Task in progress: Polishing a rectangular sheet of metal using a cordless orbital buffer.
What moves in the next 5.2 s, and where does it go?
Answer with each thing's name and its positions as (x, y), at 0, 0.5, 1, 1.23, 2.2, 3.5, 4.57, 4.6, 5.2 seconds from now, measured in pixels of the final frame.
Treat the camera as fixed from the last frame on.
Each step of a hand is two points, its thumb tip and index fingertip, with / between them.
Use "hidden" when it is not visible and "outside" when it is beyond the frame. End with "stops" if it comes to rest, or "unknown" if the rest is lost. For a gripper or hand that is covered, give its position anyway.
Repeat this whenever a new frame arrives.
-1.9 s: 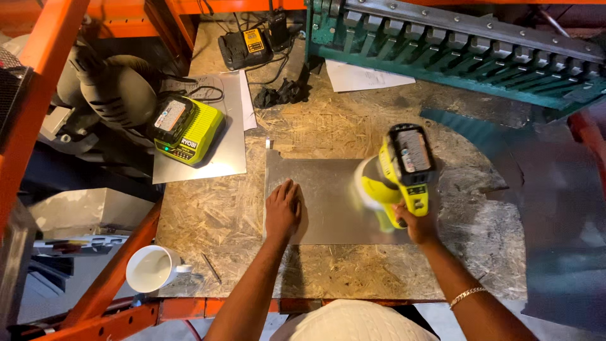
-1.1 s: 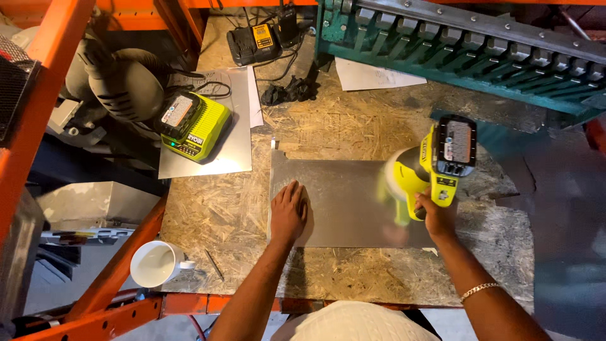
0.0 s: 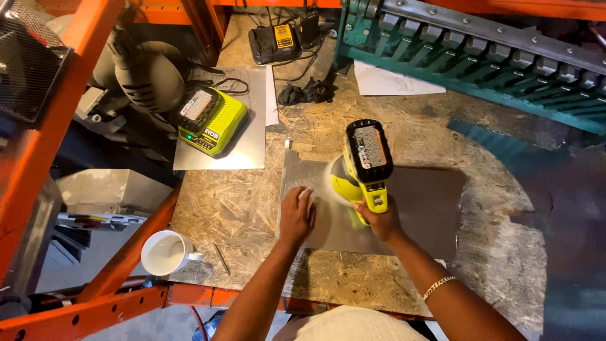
lime green cordless orbital buffer: (361, 172) (337, 162) (312, 162) (304, 162) (365, 177) (456, 194) (442, 215) (441, 214) (399, 188)
left hand: (314, 204)/(311, 191) (323, 219)/(312, 195) (323, 222)/(310, 194) (322, 222)/(310, 195) (304, 203)/(299, 191) stops
right hand: (355, 205)/(363, 205) (335, 200)/(344, 201) (316, 205)/(324, 205) (310, 202)/(318, 203) (364, 217)/(371, 214) (442, 230)/(449, 226) (435, 257)/(439, 254) (433, 254)/(437, 252) (393, 225)/(399, 224)

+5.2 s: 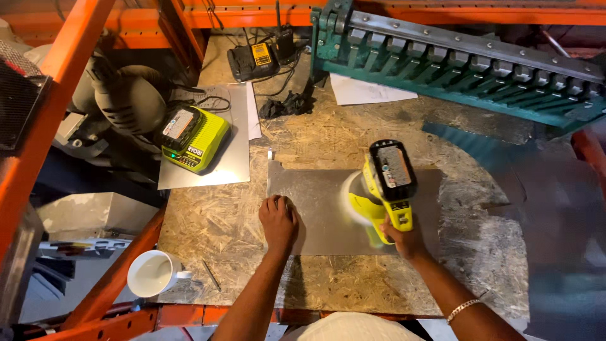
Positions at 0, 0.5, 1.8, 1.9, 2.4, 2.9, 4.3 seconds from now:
lime green cordless orbital buffer: (382, 189) (341, 185) (312, 182) (325, 184) (406, 186) (432, 192) (346, 185)
left hand: (291, 210)/(285, 201) (297, 205)/(289, 197) (305, 219)/(284, 196) (304, 217)/(286, 194) (297, 209)/(290, 202) stops
right hand: (378, 226)/(385, 224) (339, 225)/(346, 222) (321, 223)/(324, 217) (331, 224)/(337, 218) (396, 222)/(402, 218) (423, 228)/(428, 222) (347, 226)/(352, 221)

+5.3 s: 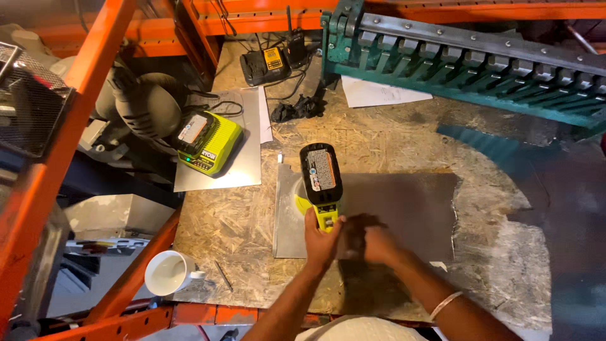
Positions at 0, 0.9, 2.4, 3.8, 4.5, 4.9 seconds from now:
lime green cordless orbital buffer: (320, 187) (295, 192) (323, 195) (379, 193) (415, 188) (441, 195)
left hand: (344, 219)/(322, 208) (313, 224)/(305, 221) (333, 228)/(323, 225) (381, 238)/(376, 230) (300, 210)/(298, 206) (297, 211)/(297, 206)
right hand: (337, 241)/(344, 228) (401, 240)/(416, 202) (416, 237)/(426, 205) (402, 215)/(394, 228) (421, 206)/(418, 219) (447, 212)/(439, 226)

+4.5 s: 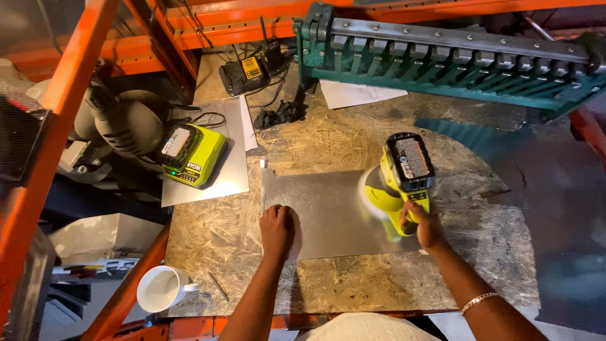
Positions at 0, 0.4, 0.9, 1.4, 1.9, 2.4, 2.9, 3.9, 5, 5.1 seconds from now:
lime green cordless orbital buffer: (399, 183) (423, 187) (419, 202) (388, 196) (348, 198) (364, 196) (416, 189) (401, 218) (359, 201) (358, 206)
right hand: (405, 200)/(404, 212) (431, 203)/(425, 217) (430, 223)/(424, 236) (401, 216)/(398, 227) (356, 219)/(360, 236) (376, 218)/(378, 232) (429, 206)/(422, 220) (420, 239)/(411, 255) (376, 218)/(375, 234) (377, 224)/(375, 236)

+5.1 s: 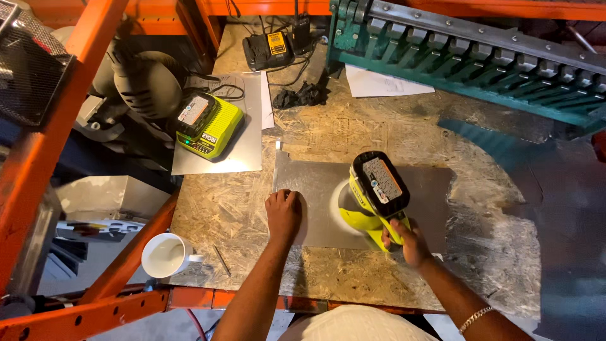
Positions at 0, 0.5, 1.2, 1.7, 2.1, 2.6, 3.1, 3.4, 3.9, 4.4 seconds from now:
lime green cordless orbital buffer: (373, 199) (375, 213) (438, 219) (442, 224) (409, 218) (377, 201) (356, 195) (343, 198) (337, 194) (329, 197)
right hand: (390, 219)/(386, 231) (396, 239)/(390, 252) (455, 244)/(442, 256) (458, 249)/(443, 261) (423, 242)/(415, 254) (390, 221)/(385, 236) (370, 213)/(367, 232) (354, 216)/(351, 235) (346, 212)/(346, 231) (341, 216)/(341, 232)

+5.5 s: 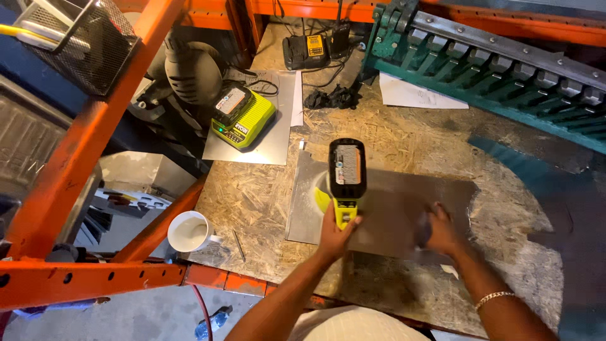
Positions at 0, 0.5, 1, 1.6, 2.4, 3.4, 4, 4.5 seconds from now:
lime green cordless orbital buffer: (343, 183) (326, 182) (314, 191) (322, 176) (307, 205) (300, 211) (337, 204) (370, 191)
left hand: (362, 217)/(349, 204) (342, 215)/(332, 214) (339, 223)/(324, 221) (342, 205)/(327, 209) (326, 239)/(315, 239) (324, 245)/(314, 242) (350, 239)/(338, 239) (382, 225)/(366, 226)
right hand: (409, 239)/(417, 208) (416, 245)/(428, 207) (415, 249)/(427, 206) (418, 248)/(427, 206) (415, 249)/(427, 206) (414, 247)/(427, 204) (416, 243)/(431, 205) (412, 240)/(425, 207)

